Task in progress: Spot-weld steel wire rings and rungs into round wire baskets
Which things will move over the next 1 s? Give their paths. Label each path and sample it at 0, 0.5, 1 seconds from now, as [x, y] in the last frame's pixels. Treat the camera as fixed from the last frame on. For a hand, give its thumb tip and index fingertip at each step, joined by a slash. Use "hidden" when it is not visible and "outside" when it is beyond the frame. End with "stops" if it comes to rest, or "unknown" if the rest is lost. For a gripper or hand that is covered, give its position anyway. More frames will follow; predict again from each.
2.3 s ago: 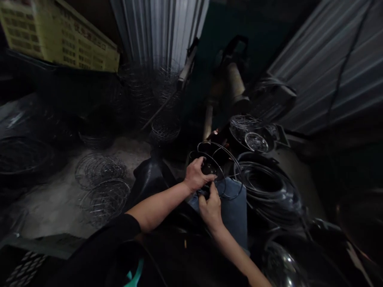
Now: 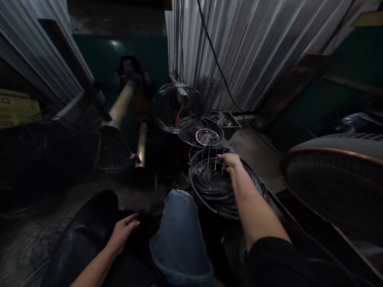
round wire basket: [209, 163] [199, 152] [204, 155]
left hand: [140, 220]/[139, 214] [144, 224]/[145, 217] [144, 226]/[148, 218]
right hand: [218, 149]/[219, 154] [211, 150]/[214, 147] [209, 185]/[211, 182]

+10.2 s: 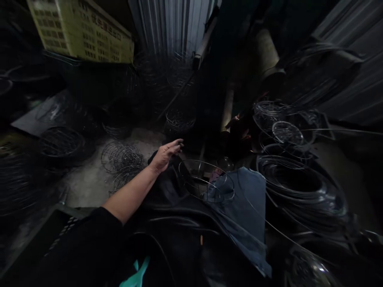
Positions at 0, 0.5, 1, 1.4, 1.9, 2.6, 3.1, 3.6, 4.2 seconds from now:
round wire basket: [206, 182] [205, 179] [199, 178] [206, 179] [206, 185] [202, 210] [204, 196] [208, 174] [225, 143]
thin steel wire ring: [241, 177] [206, 173] [192, 176] [212, 188] [223, 192] [219, 223] [207, 195] [211, 165] [226, 136]
left hand: [180, 147]/[183, 141] [186, 183]/[183, 150] [185, 182]/[186, 160] [183, 180]/[186, 161] [186, 177]/[189, 162] [208, 185]/[215, 184] [201, 177]/[207, 172] [192, 171]/[197, 150] [206, 143]/[215, 137]

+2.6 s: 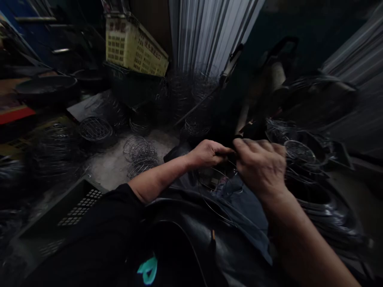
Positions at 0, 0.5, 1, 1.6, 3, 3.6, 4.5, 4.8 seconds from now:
round wire basket: [218, 175] [219, 172] [224, 156] [239, 139] [247, 132] [247, 129] [249, 130] [248, 133]
thin steel wire ring: [230, 187] [221, 172] [227, 151] [241, 134] [249, 128] [249, 125] [251, 125] [250, 128]
left hand: [225, 157]/[231, 158] [218, 158]/[223, 156] [208, 159]/[215, 143] [222, 138]/[231, 134] [230, 131]/[232, 132] [231, 129]/[232, 130] [233, 128]/[233, 129] [228, 131]/[230, 131]
right hand: [241, 154]/[236, 143] [233, 154]/[227, 152] [248, 139]/[244, 138] [253, 137]/[253, 139] [260, 131]/[262, 133] [260, 129]/[261, 131] [261, 128]/[261, 130] [265, 139]/[272, 137]

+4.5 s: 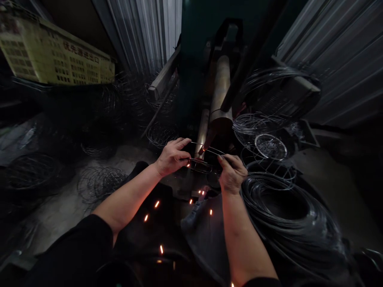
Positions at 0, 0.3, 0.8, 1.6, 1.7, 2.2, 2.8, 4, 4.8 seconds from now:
round wire basket: [205, 161] [205, 165] [196, 169] [197, 159] [197, 158] [199, 161] [197, 162] [198, 164] [205, 169]
thin steel wire ring: [208, 151] [207, 157] [201, 163] [201, 155] [201, 154] [203, 158] [202, 158] [203, 161] [210, 166]
left hand: [188, 158]/[189, 159] [183, 163]/[186, 162] [193, 180]/[176, 154] [201, 175]/[186, 151] [202, 174]/[188, 151] [204, 174]/[197, 156] [195, 159]/[194, 161] [188, 148]/[194, 161] [201, 179]/[197, 158]
right hand: [218, 156]/[221, 157] [226, 172]/[233, 167] [206, 180]/[207, 181] [208, 170]/[209, 168] [209, 168]/[210, 166] [212, 172]/[214, 170] [209, 168]/[208, 167] [209, 167]/[207, 166] [216, 194]/[215, 191]

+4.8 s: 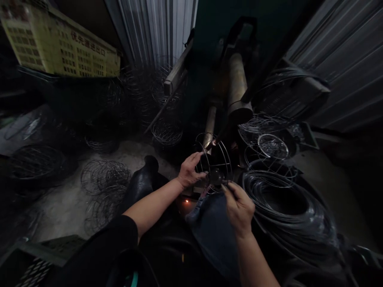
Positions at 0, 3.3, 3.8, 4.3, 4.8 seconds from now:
right hand: [224, 187]/[223, 184] [218, 188]/[220, 179] [217, 186]/[219, 178] [218, 171]/[218, 168] [219, 164]/[217, 161]

